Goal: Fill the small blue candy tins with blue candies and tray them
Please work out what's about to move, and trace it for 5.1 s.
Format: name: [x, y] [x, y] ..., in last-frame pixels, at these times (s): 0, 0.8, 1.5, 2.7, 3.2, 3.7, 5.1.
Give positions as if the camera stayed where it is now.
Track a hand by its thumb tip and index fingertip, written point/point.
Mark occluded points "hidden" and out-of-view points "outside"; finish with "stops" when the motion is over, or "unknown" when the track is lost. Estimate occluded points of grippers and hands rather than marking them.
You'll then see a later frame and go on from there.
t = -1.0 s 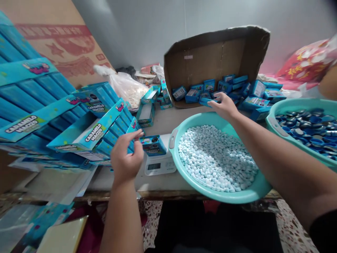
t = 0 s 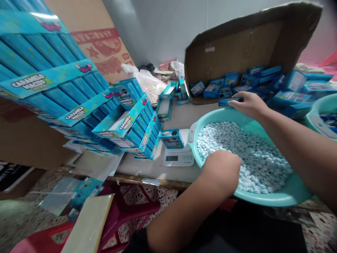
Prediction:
small blue candy tin with round opening: [172, 138] [172, 138] [172, 138] [172, 138] [172, 138] [185, 132] [179, 135]
left hand: [233, 172]/[233, 174] [206, 144]/[210, 142] [176, 130]/[173, 129] [181, 124]/[177, 118] [160, 128]/[159, 126] [182, 136]/[184, 126] [178, 137]/[168, 122]

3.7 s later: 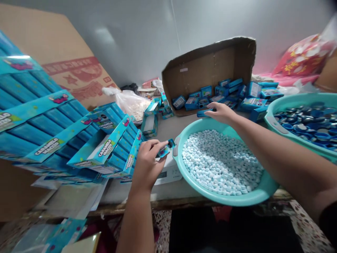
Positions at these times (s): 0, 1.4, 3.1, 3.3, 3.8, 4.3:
left hand: [167, 151]/[167, 141] [164, 153]/[153, 139] [212, 168]/[217, 170] [183, 156]/[188, 152] [164, 145]/[168, 146] [162, 147]/[168, 145]
right hand: [206, 113]/[207, 108] [206, 112]/[207, 110] [202, 123]/[199, 112] stops

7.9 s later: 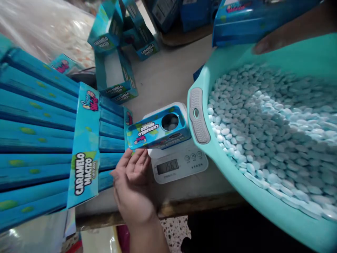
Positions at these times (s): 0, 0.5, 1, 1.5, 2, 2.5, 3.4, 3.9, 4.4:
small blue candy tin with round opening: [159, 129] [159, 129] [159, 127] [169, 113] [178, 105] [139, 111] [154, 121] stops
small blue candy tin: hidden hidden [249, 16] [251, 15] [253, 15] [251, 14] [272, 22] [269, 19] [266, 15]
left hand: [111, 164]/[130, 151] [144, 160]/[133, 152] [169, 137]/[148, 93] [179, 130]/[201, 92] [185, 127]/[236, 100] [164, 117]/[136, 93] [37, 128]/[117, 87] [327, 173]/[303, 148] [295, 164]/[287, 169]

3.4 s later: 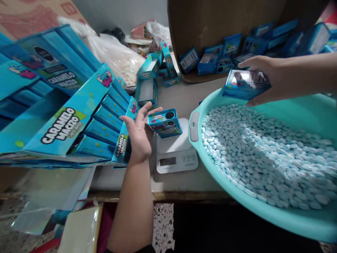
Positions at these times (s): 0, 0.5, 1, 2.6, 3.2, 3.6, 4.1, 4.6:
small blue candy tin: [246, 84] [242, 83] [239, 82] [239, 84] [239, 83] stops
left hand: [118, 115]/[152, 103] [254, 164]/[247, 153] [247, 165]/[246, 171] [173, 115]/[180, 114] [297, 182]/[265, 169] [273, 180]/[273, 181] [280, 178]/[277, 179] [171, 106]/[174, 106]

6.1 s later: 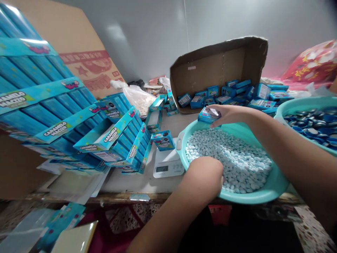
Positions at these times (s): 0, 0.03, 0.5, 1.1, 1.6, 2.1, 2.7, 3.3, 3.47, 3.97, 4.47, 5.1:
left hand: [222, 178]/[218, 180] [221, 177]/[218, 180] [219, 175]/[227, 179] [165, 132]/[168, 131] [231, 181]/[224, 179] [222, 177]/[231, 179] [226, 173]/[233, 175] [164, 132]/[164, 132] [164, 133]/[164, 131] [171, 131]/[167, 123] [172, 135]/[172, 131] [153, 157]/[154, 154]

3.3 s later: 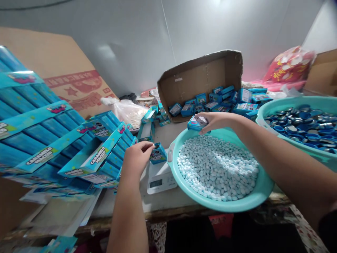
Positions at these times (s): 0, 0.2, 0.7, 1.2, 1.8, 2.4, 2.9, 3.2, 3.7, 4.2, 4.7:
small blue candy tin with round opening: [157, 153] [157, 153] [157, 153] [157, 153] [157, 153] [157, 153] [157, 149] [163, 147] [157, 149] [158, 153] [158, 153]
left hand: [154, 146]/[154, 145] [154, 146]/[154, 144] [160, 144]/[156, 136] [160, 149]/[161, 144] [146, 171]/[148, 168] [150, 174]/[153, 167] [163, 153]/[154, 145] [163, 153]/[167, 143] [164, 153]/[156, 144] [131, 150]/[146, 144] [133, 151]/[147, 144]

